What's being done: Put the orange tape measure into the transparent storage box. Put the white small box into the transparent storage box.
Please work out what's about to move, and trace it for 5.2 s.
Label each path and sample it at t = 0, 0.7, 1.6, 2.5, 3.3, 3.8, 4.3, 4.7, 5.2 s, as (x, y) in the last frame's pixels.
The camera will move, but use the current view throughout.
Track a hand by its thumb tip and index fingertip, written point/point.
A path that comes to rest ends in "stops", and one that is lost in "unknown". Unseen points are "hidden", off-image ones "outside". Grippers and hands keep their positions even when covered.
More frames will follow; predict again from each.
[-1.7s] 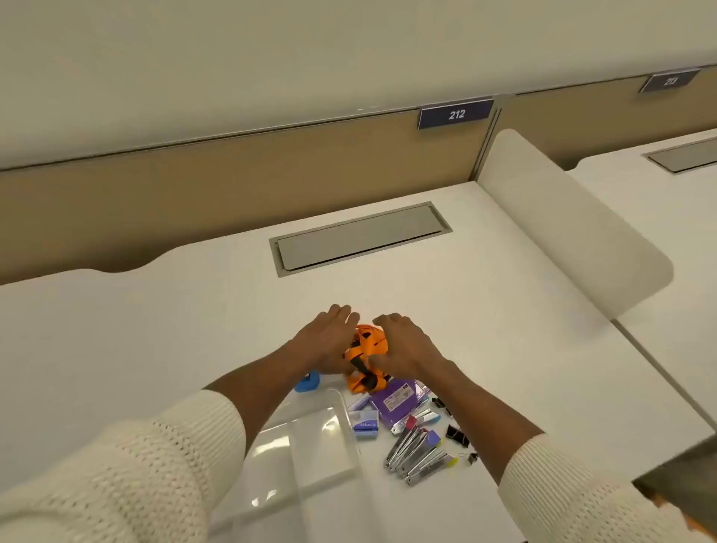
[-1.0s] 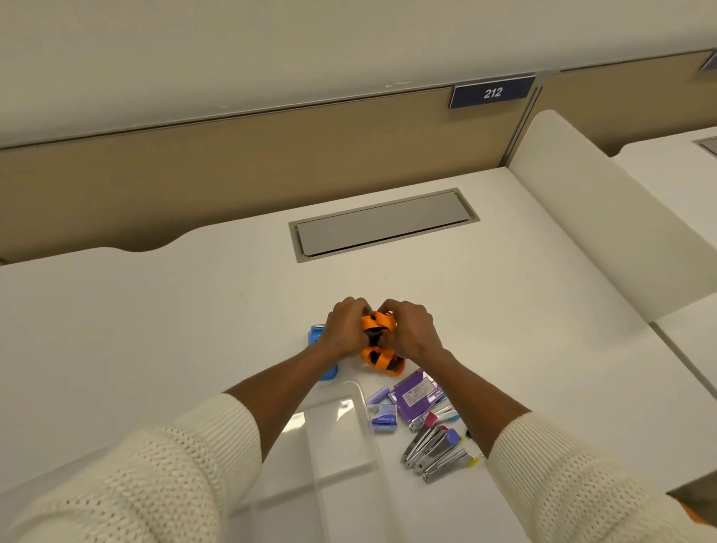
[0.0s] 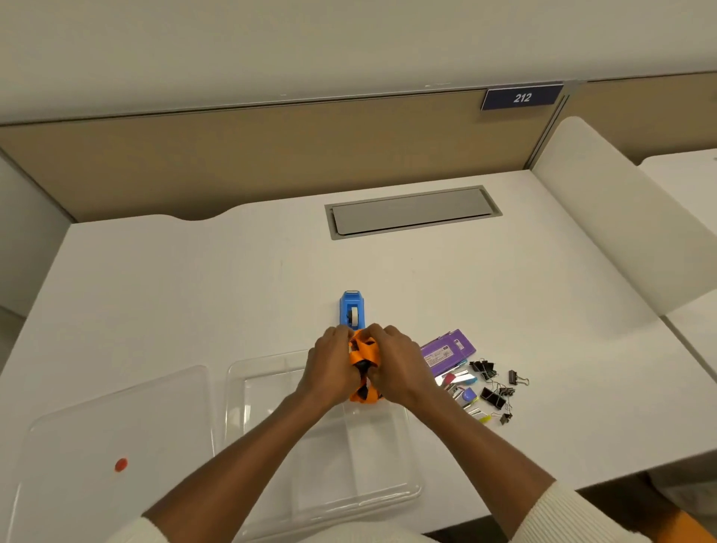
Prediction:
small white and purple box: (446, 352) (446, 352) (446, 352) (446, 352) (446, 352) (446, 352) (453, 349) (453, 343) (446, 312)
left hand: (365, 358)/(356, 344) (363, 385)/(361, 376) (363, 396)/(376, 356) (366, 394)/(362, 360) (370, 397)/(379, 372) (384, 376)/(383, 364) (445, 368)/(433, 340) (449, 366)/(431, 340) (409, 310)/(404, 325)
right hand: (361, 365)/(362, 336) (364, 384)/(364, 360) (380, 417)/(378, 385) (384, 421)/(376, 399) (379, 408)/(372, 393) (429, 352)/(424, 350) (457, 341)/(467, 331) (452, 342)/(460, 326) (447, 322)/(451, 299)

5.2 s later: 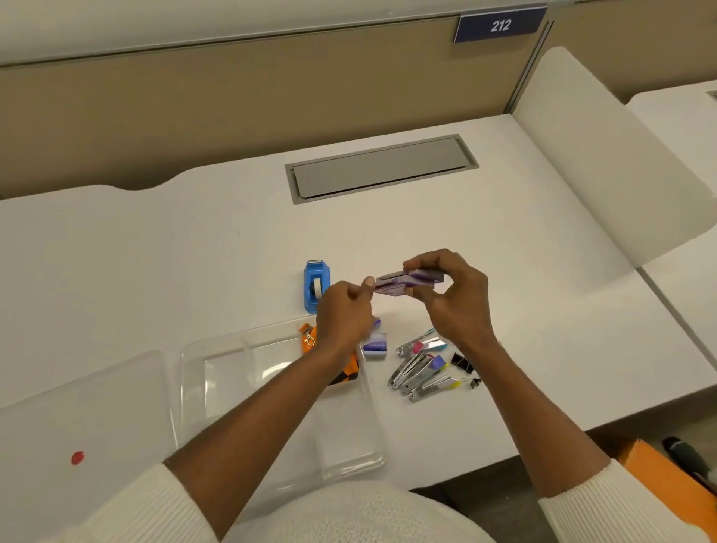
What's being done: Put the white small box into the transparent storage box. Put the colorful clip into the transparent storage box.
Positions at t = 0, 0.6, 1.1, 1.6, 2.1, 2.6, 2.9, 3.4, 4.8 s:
small white and purple box: (407, 282) (285, 383) (266, 371) (258, 361) (263, 375) (263, 381) (267, 378) hidden (270, 367)
pink and blue tipped metal clips: (413, 354) (413, 354) (413, 354) (413, 354) (413, 354) (413, 354) (413, 354) hidden (438, 344)
left hand: (371, 280)/(367, 296) (283, 366)/(284, 370) (262, 359)/(264, 370) (230, 375)/(228, 390) (247, 386)/(240, 388) (246, 388)/(238, 386) (248, 389)/(239, 388) (287, 361)/(274, 353) (426, 363)/(419, 332)
right hand: (410, 291)/(413, 267) (294, 419)/(281, 347) (270, 405)/(252, 337) (253, 385)/(259, 342) (258, 398)/(260, 356) (268, 381)/(255, 358) (272, 383)/(258, 357) (369, 347)/(365, 345) (425, 380)/(451, 368)

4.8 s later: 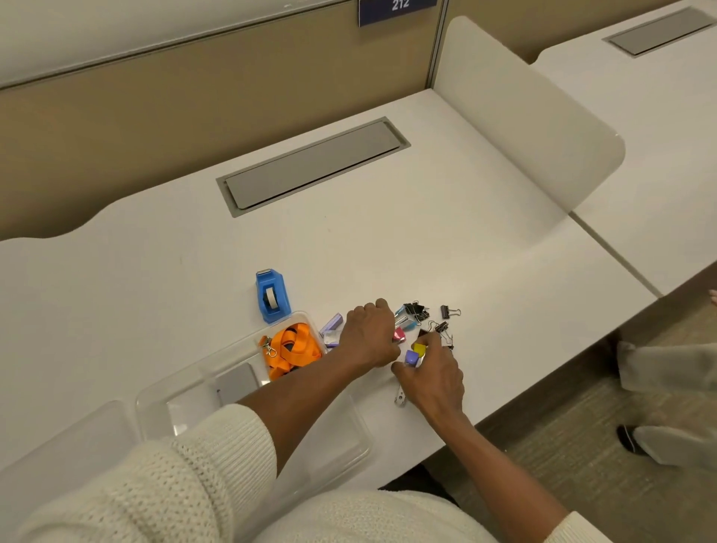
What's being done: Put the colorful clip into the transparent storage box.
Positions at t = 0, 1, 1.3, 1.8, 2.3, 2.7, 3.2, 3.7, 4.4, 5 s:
purple and yellow tipped metal clips: (412, 360) (425, 368) (404, 359) (312, 423) (306, 437) (310, 437) (309, 438) (315, 450) stops
pink and blue tipped metal clips: (401, 326) (406, 323) (368, 317) (260, 412) (247, 437) (249, 435) (251, 428) (272, 417) (268, 417) (293, 407)
left hand: (393, 347)/(381, 319) (391, 347)/(387, 322) (375, 340)/(355, 322) (276, 426)/(248, 421) (264, 449)/(235, 448) (262, 449)/(233, 443) (264, 442)/(237, 438) (288, 433)/(263, 437) (271, 434)/(256, 444) (290, 436)/(279, 437)
right hand: (395, 364)/(417, 346) (410, 371)/(428, 353) (394, 363)/(401, 343) (299, 436)/(298, 400) (311, 439)/(300, 410) (306, 438)/(298, 410) (310, 432)/(298, 397) (286, 448)/(271, 400) (316, 430)/(313, 402) (290, 403)/(286, 378)

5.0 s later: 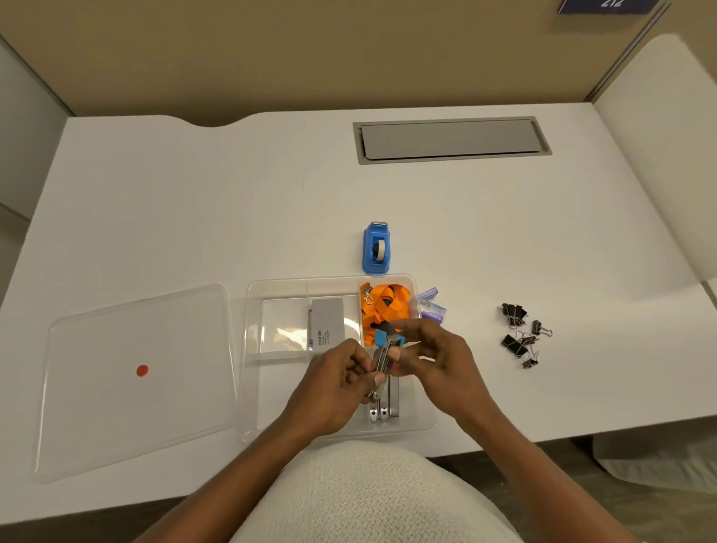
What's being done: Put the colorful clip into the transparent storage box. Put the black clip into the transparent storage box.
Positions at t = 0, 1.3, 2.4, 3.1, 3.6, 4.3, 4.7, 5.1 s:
pink and blue tipped metal clips: (384, 353) (408, 381) stops
bunch of black binder clips: (513, 313) (513, 313) (516, 322) (506, 306) (384, 347) (337, 396) (334, 374) (335, 372)
bunch of black binder clips: (524, 344) (524, 344) (531, 344) (540, 350) (440, 347) (345, 371) (342, 396) (332, 401)
left hand: (380, 375)/(370, 372) (378, 375)/(354, 363) (517, 335)/(529, 311) (519, 317)/(525, 307) (402, 358)/(405, 338) (349, 405)/(340, 370) (335, 377)/(332, 363) (420, 291)/(409, 288)
right hand: (394, 346)/(393, 324) (436, 344)/(438, 339) (525, 350)/(528, 340) (533, 344)/(536, 341) (431, 340)/(428, 335) (333, 372)/(332, 359) (346, 366)/(341, 355) (438, 329)/(453, 308)

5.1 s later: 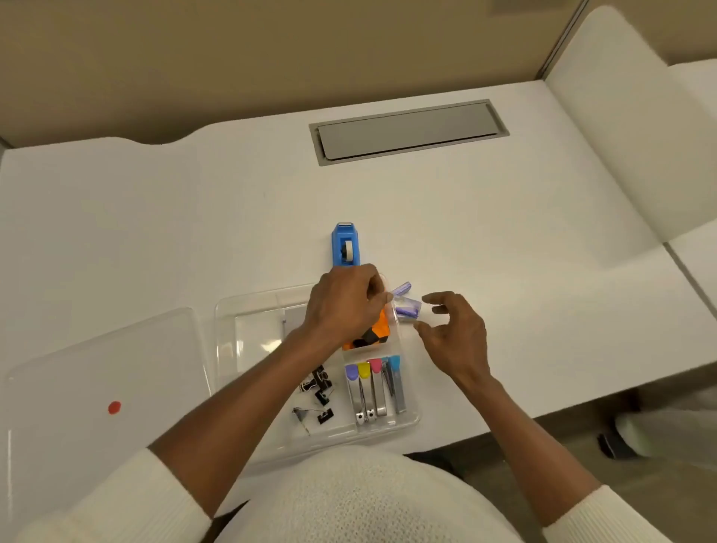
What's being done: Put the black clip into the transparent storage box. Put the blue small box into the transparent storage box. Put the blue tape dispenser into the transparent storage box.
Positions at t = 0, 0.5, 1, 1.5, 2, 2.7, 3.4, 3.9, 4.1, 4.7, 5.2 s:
small blue box: (401, 289) (407, 274) (413, 259) (250, 362) (267, 436) (268, 440) (258, 449) stops
stack of small blue boxes: (407, 308) (407, 308) (422, 301) (370, 302) (280, 372) (243, 415) (248, 416) (255, 433) stops
left hand: (389, 289)/(378, 287) (416, 284)/(403, 266) (412, 249)/(407, 247) (244, 364)/(240, 348) (258, 458)/(260, 446) (259, 497)/(250, 470) (241, 451)/(232, 439) (220, 430)/(210, 436) (221, 426)/(208, 435) (214, 398)/(196, 417) (312, 234)/(313, 234)
right hand: (414, 323)/(427, 301) (400, 326)/(409, 300) (421, 305)/(425, 293) (373, 307)/(375, 290) (285, 376)/(285, 355) (243, 422)/(240, 399) (243, 397)/(245, 387) (264, 425)/(253, 408) (260, 424)/(247, 404) (270, 354)/(265, 334) (337, 255)/(373, 257)

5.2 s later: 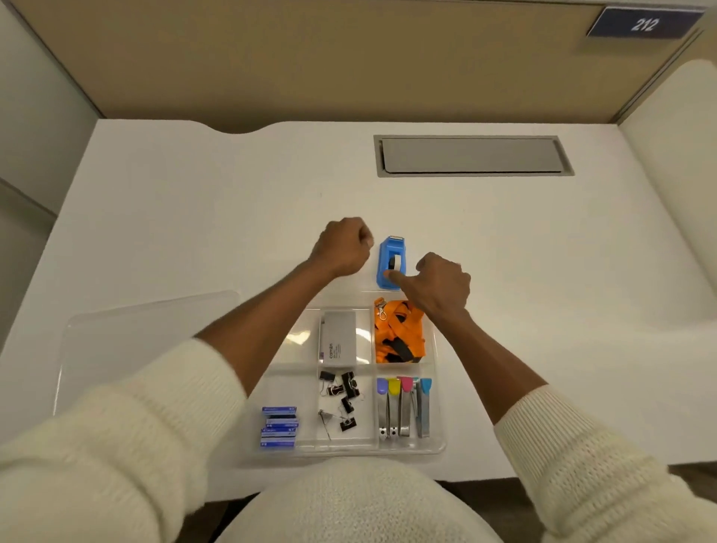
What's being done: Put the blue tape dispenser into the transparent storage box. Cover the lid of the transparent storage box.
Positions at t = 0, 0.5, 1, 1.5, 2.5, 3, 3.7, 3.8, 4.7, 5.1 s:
blue tape dispenser: (391, 262) (391, 250) (310, 272) (285, 324) (289, 332) stops
transparent lid with red dot: (129, 341) (129, 341) (129, 341) (129, 341) (129, 341) (122, 383) (174, 356) (224, 353) (344, 362) (344, 366)
left hand: (366, 243)/(366, 243) (392, 212)/(383, 235) (297, 231)/(303, 237) (259, 332)/(244, 335) (117, 365)/(96, 369) (117, 384)/(65, 391) (141, 344)/(100, 350) (187, 343)/(151, 341) (287, 368)/(256, 354) (283, 380)/(248, 349)
right hand: (386, 267)/(420, 275) (382, 255)/(403, 254) (300, 280)/(324, 240) (268, 331)/(294, 306) (167, 385)/(211, 332) (152, 388)/(212, 335) (227, 350)/(271, 303) (286, 345)/(328, 307) (388, 377)/(417, 342) (385, 385)/(427, 341)

